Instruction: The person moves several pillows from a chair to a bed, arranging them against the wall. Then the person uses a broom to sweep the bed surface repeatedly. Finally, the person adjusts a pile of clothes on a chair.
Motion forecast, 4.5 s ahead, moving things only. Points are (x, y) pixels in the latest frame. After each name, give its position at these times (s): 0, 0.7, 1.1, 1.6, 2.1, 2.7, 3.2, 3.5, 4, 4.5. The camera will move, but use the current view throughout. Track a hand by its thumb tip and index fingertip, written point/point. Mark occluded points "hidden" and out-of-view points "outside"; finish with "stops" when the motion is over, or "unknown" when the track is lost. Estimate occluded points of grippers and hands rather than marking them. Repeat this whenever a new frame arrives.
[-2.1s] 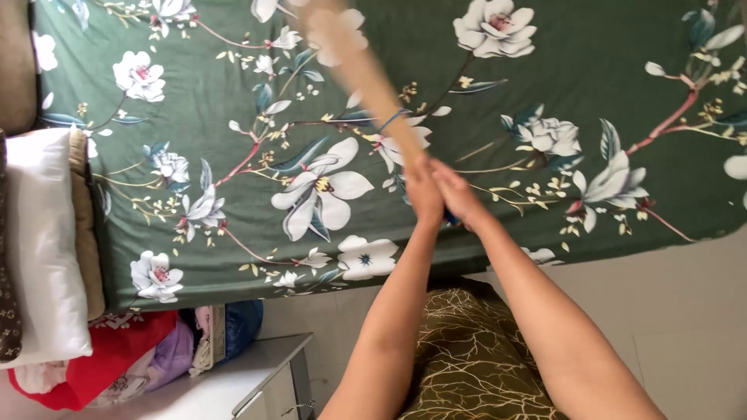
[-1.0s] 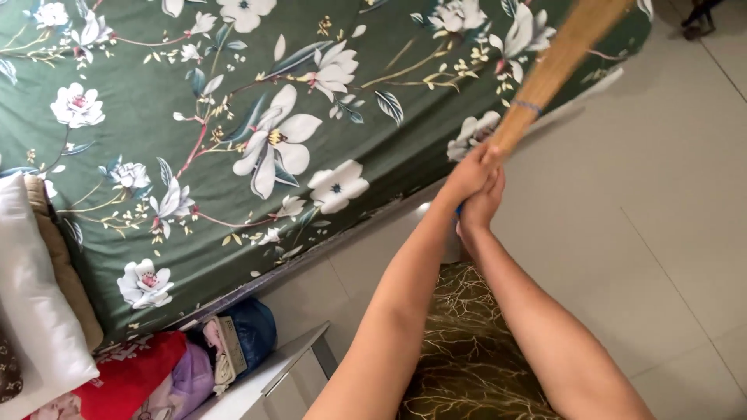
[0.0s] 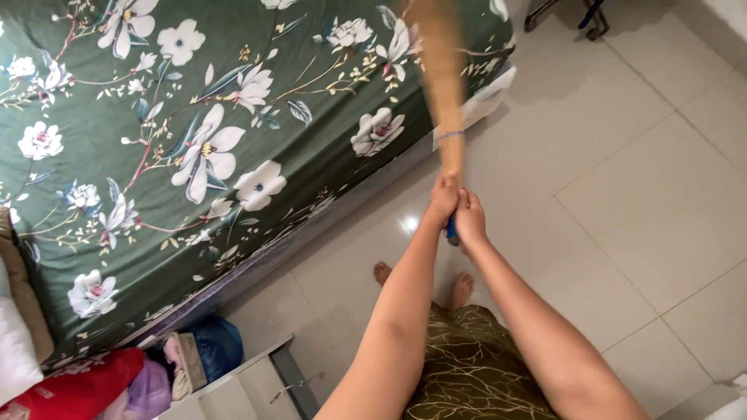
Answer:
stick broom with blue handle: (447, 111) (397, 81) outside outside outside outside outside outside outside outside
left hand: (456, 170)/(449, 173) (455, 119)/(448, 132) outside/(474, 23) outside outside outside outside outside outside outside
right hand: (457, 188)/(457, 191) (471, 125)/(464, 128) (510, 11)/(504, 16) outside outside outside outside outside outside outside

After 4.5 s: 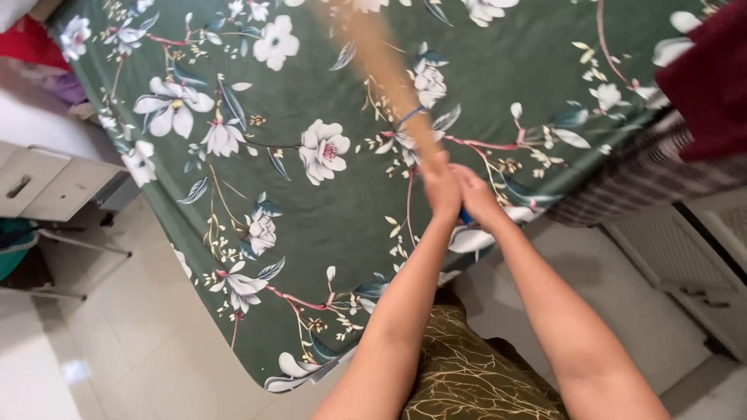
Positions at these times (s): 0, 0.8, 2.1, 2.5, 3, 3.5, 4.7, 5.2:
stick broom with blue handle: (403, 100) (348, 65) outside outside outside outside (577, 10) (529, 84)
left hand: (439, 152)/(425, 157) (400, 98)/(383, 114) outside/(376, 2) outside (558, 19)/(553, 22) (549, 41)/(525, 51) (583, 58)/(552, 71) (526, 138)/(507, 140)
right hand: (452, 171)/(447, 165) (414, 103)/(406, 102) outside outside (513, 23)/(511, 26) (539, 65)/(535, 65) (567, 94)/(561, 90) (516, 167)/(514, 159)

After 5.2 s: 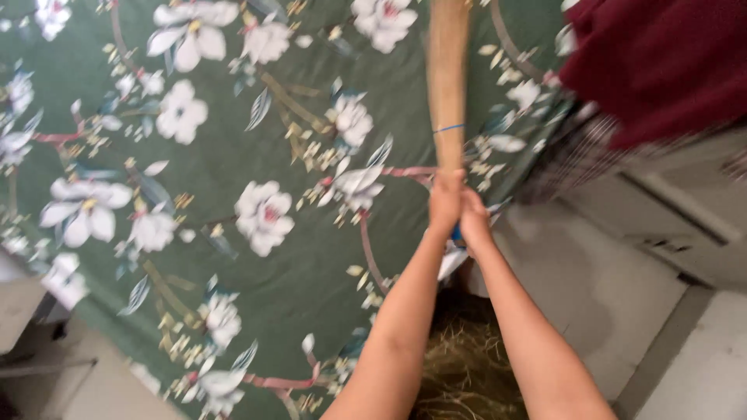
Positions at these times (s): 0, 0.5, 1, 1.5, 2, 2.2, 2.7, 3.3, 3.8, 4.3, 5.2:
stick broom with blue handle: (448, 111) (312, 219) (187, 402) outside outside outside outside outside outside outside outside
left hand: (461, 168)/(444, 168) (344, 277)/(335, 270) (246, 415)/(251, 407) outside outside outside outside outside outside outside outside
right hand: (461, 197)/(456, 188) (359, 295)/(358, 284) (292, 387)/(292, 375) outside outside outside outside outside/(55, 419) outside/(6, 383) outside outside

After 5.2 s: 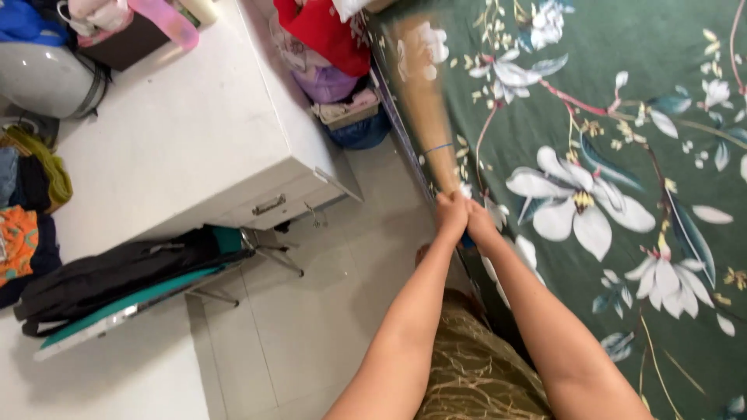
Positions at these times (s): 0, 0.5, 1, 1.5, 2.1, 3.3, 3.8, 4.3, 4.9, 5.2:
stick broom with blue handle: (433, 128) (450, 114) (465, 83) (502, 129) (647, 122) outside outside outside outside outside
left hand: (456, 194)/(449, 197) (491, 184)/(484, 191) (490, 143)/(477, 144) (524, 209)/(520, 212) (624, 207)/(599, 205) (635, 12)/(621, 25) outside/(688, 2) (717, 103)/(696, 110) (697, 261)/(668, 248) (679, 407)/(658, 373)
right hand: (470, 193)/(470, 190) (498, 189)/(497, 189) (469, 149)/(470, 155) (531, 210)/(527, 213) (621, 226)/(615, 220) (665, 53)/(667, 63) (680, 39)/(679, 46) (672, 128)/(669, 136) (657, 283)/(648, 283) outside

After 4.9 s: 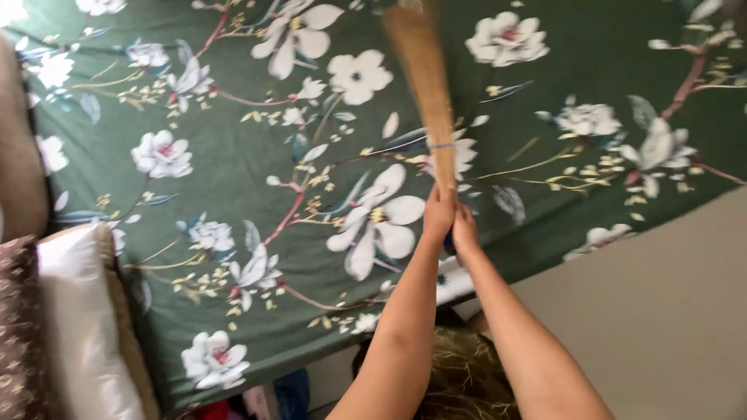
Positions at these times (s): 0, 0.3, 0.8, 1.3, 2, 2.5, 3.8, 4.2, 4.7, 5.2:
stick broom with blue handle: (437, 123) (642, 144) outside (441, 171) (374, 295) (404, 228) (398, 229) stops
left hand: (439, 187)/(425, 191) (567, 217)/(536, 213) outside/(739, 221) (541, 176)/(513, 190) (459, 259)/(449, 276) (491, 227)/(466, 243) (500, 284)/(457, 302) (484, 391)/outside outside outside
right hand: (455, 201)/(455, 200) (603, 233)/(587, 226) (672, 238)/(657, 237) (550, 179)/(538, 179) (477, 253)/(468, 252) (500, 228)/(496, 233) (494, 252)/(461, 223) (478, 353)/(440, 317) outside outside

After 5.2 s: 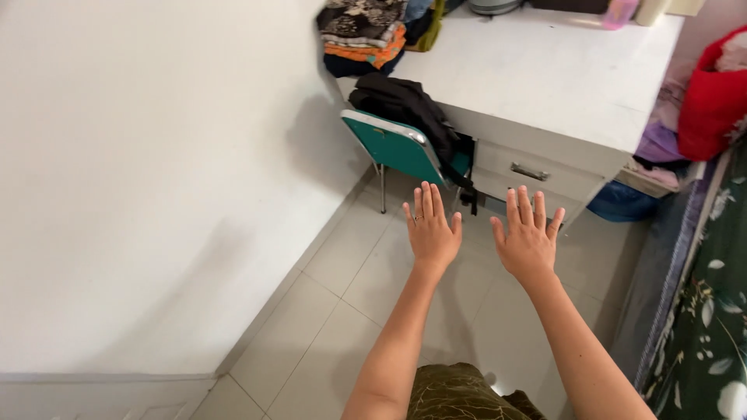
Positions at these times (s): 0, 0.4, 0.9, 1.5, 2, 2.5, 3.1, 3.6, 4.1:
left hand: (458, 216)/(434, 188) (513, 222)/(495, 187) outside outside outside outside outside unknown
right hand: (492, 219)/(511, 194) (540, 232)/(567, 209) outside outside outside outside outside unknown

